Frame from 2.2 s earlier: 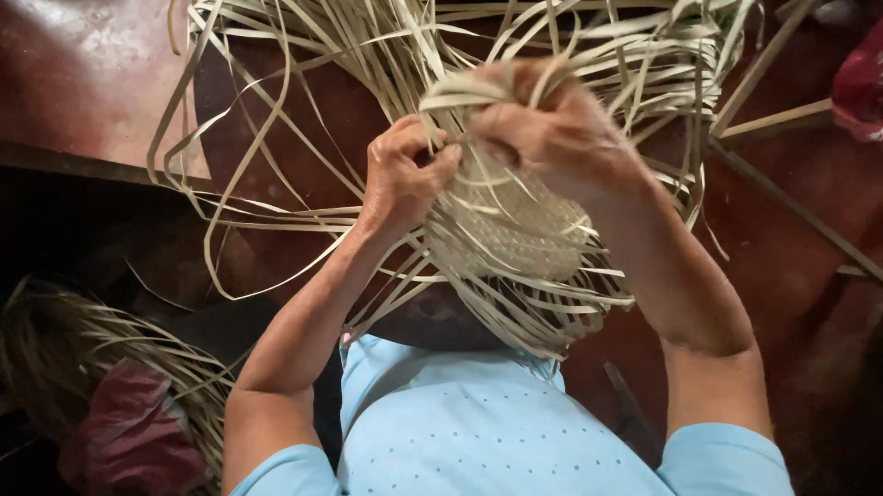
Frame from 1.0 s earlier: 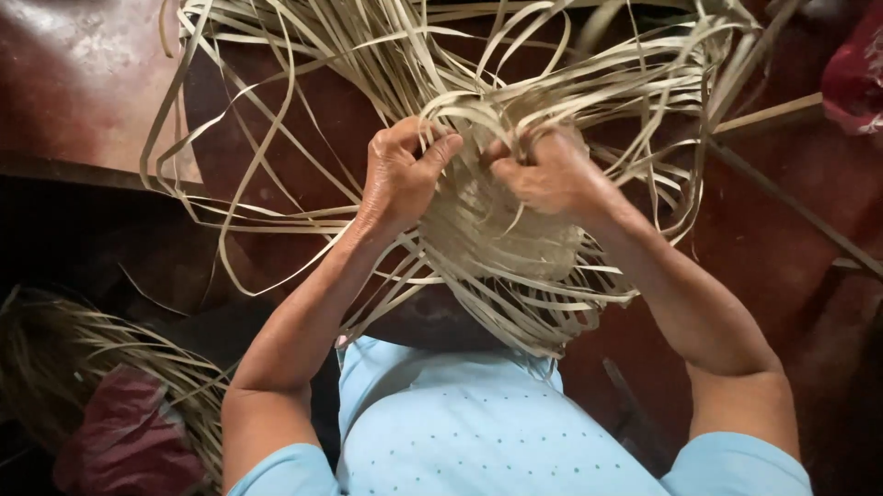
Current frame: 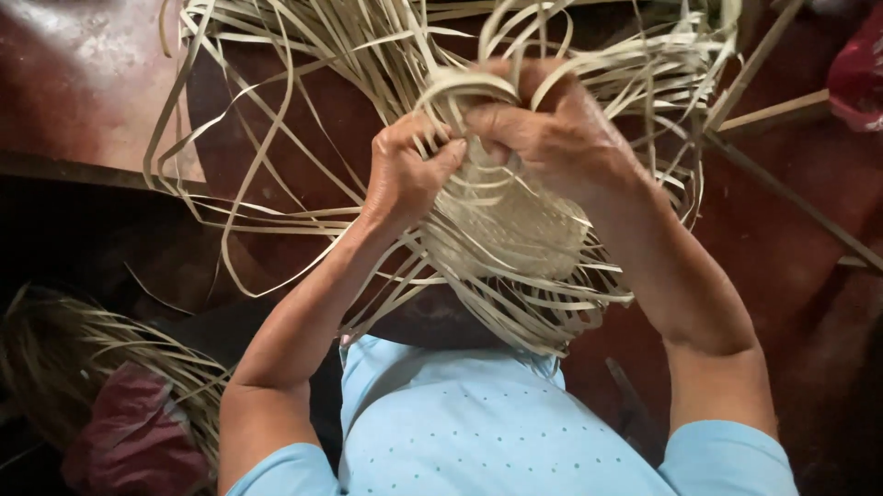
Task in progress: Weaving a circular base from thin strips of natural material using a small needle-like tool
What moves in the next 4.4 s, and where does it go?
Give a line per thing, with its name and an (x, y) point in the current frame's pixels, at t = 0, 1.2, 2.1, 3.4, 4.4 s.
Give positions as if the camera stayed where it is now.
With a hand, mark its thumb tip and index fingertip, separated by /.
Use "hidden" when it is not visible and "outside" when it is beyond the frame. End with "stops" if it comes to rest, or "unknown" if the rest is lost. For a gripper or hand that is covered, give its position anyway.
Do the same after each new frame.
woven straw base with long loose strips: (506, 209) (504, 208) (506, 207) (508, 204) (509, 186)
left hand: (462, 144)/(462, 146) (479, 128)/(467, 147) (453, 131)/(468, 121) (474, 123)/(478, 137) outside
right hand: (464, 117)/(445, 110) (481, 156)/(497, 144) (480, 128)/(466, 128) (465, 198)/(476, 155) (500, 230)/(518, 221)

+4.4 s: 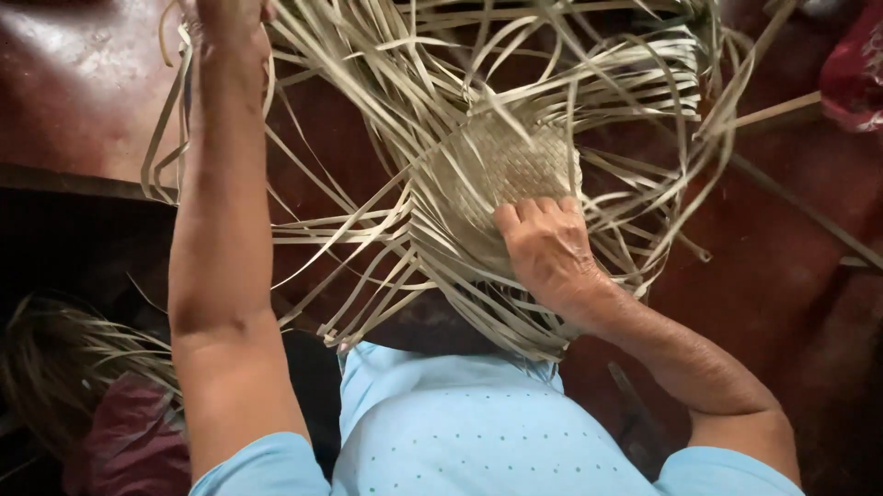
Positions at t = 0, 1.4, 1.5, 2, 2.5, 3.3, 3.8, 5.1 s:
left hand: outside/(255, 7) (384, 134)/(338, 132) (283, 126)/(238, 152) (215, 156)/(212, 182) (403, 154)/(393, 165) (404, 168)/(409, 166) (416, 150)/(404, 152) (419, 156)/(422, 159)
right hand: (491, 234)/(509, 225) (472, 126)/(461, 133) (475, 125)/(460, 135) (476, 129)/(464, 115) (471, 210)/(478, 182) (405, 150)/(411, 163) (405, 141)/(400, 147) (450, 195)/(468, 206)

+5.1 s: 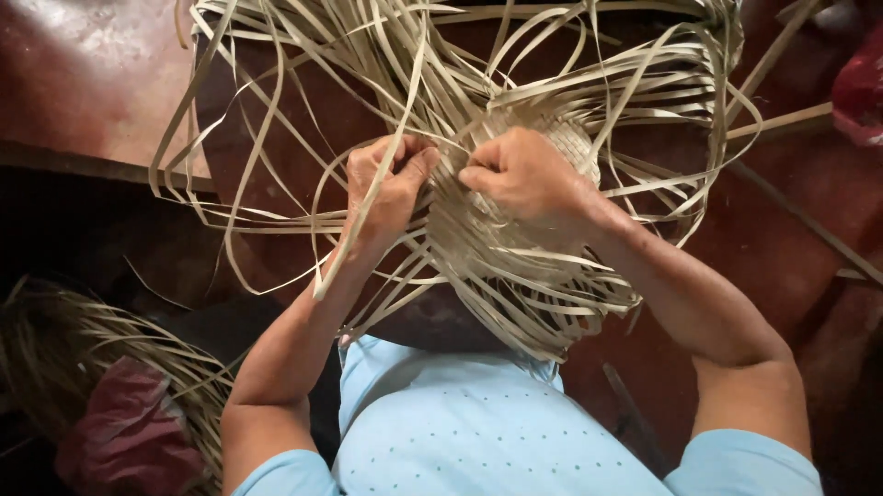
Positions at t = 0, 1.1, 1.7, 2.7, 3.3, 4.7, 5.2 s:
left hand: (436, 150)/(438, 153) (431, 146)/(433, 155) (441, 153)/(438, 163) (451, 140)/(436, 157) (442, 146)/(435, 161) (456, 135)/(447, 150) (450, 131)/(445, 140)
right hand: (465, 191)/(482, 203) (468, 168)/(448, 172) (442, 126)/(413, 109) (471, 177)/(481, 172) (457, 129)/(436, 135) (488, 178)/(505, 179) (478, 159)/(470, 153)

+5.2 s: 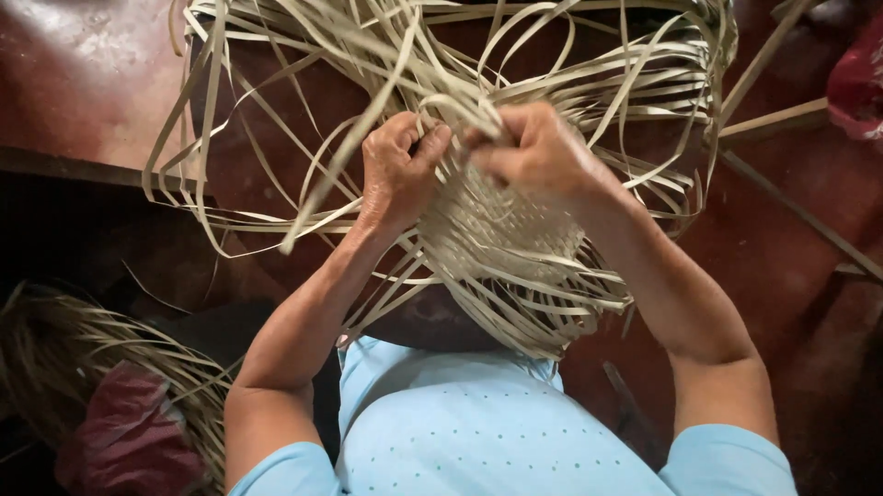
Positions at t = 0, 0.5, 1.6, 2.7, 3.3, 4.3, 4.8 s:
left hand: (446, 131)/(441, 141) (459, 139)/(452, 143) (459, 120)/(456, 129) (471, 138)/(470, 138) (465, 124)/(470, 130) (467, 112)/(472, 124) (471, 129)/(472, 115)
right hand: (474, 160)/(465, 153) (466, 116)/(452, 110) (493, 173)/(511, 179) (470, 96)/(442, 60) (481, 136)/(493, 143) (489, 147)/(494, 160) (483, 106)/(466, 108)

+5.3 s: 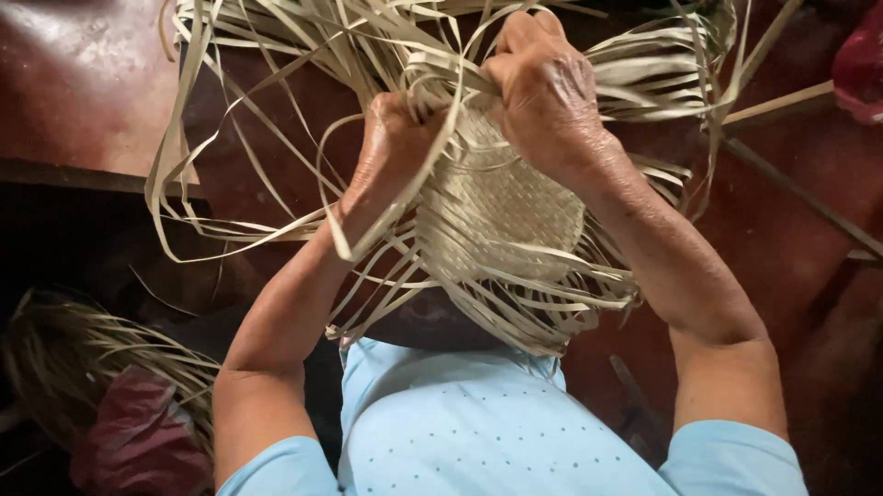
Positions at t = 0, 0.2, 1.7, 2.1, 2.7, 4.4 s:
woven straw base with long loose strips: (499, 200) (498, 199) (501, 176) (506, 182) (499, 190) (491, 186)
left hand: (444, 103)/(444, 130) (424, 114)/(445, 120) outside (370, 43)/(335, 53) (472, 85)/(453, 103) unknown
right hand: (469, 95)/(501, 94) (479, 128)/(496, 144) (520, 226)/(514, 226) (485, 199)/(511, 214) (494, 95)/(500, 100) (520, 192)/(530, 195)

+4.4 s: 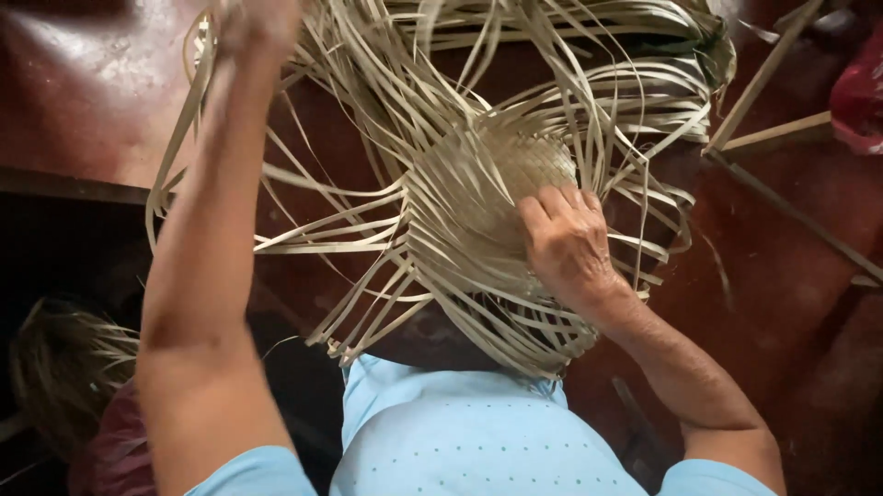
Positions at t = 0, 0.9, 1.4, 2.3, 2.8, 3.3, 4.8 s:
woven straw base with long loose strips: (494, 204) (486, 217) (496, 206) (504, 216) (515, 243) (512, 236) (508, 231)
right hand: (522, 211)/(532, 214) (491, 165)/(523, 96) (579, 8)/(599, 6) (490, 280)/(509, 243) (485, 294)/(503, 292) (494, 287)/(510, 297) (489, 286)/(505, 286)

